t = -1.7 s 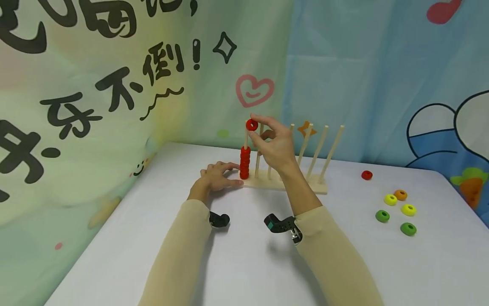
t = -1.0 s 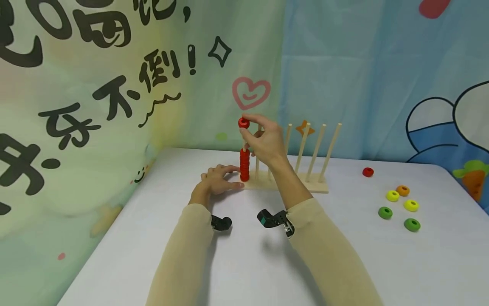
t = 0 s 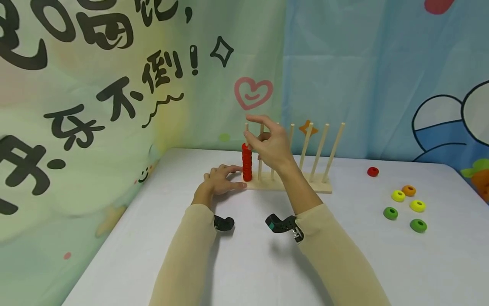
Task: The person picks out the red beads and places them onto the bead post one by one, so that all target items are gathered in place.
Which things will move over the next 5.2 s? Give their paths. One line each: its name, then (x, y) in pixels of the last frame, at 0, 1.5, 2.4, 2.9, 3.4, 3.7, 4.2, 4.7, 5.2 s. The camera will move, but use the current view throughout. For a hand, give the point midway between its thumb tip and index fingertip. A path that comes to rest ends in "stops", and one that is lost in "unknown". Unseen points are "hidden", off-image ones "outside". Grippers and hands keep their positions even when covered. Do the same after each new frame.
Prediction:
red bead: (373, 172) (373, 172) (373, 172) (373, 172) (373, 172) (373, 172) (373, 172) (371, 172) (366, 181)
right hand: (252, 127) (314, 154) (353, 151) (360, 156) (360, 156) (360, 158) (364, 162) (368, 174) (364, 182)

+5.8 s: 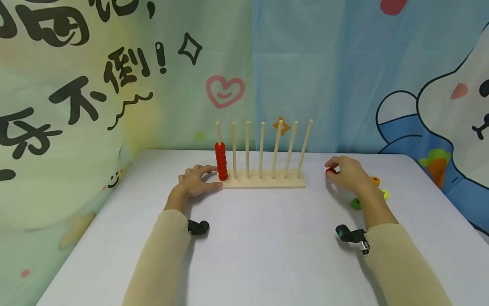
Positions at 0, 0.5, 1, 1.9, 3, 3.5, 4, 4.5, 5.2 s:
red bead: (331, 172) (330, 164) (326, 151) (300, 140) (269, 139) (252, 140) (242, 136) (228, 130) (217, 124)
right hand: (329, 169) (328, 165) (326, 152) (301, 141) (268, 141) (252, 139) (243, 136) (233, 131) (222, 126)

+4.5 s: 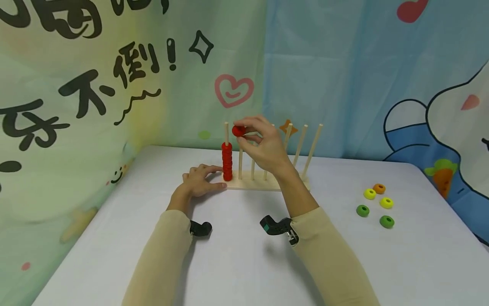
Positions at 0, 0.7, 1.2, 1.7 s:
red bead: (238, 131) (227, 124) (226, 123) (227, 140)
right hand: (243, 132) (232, 127) (230, 126) (237, 132)

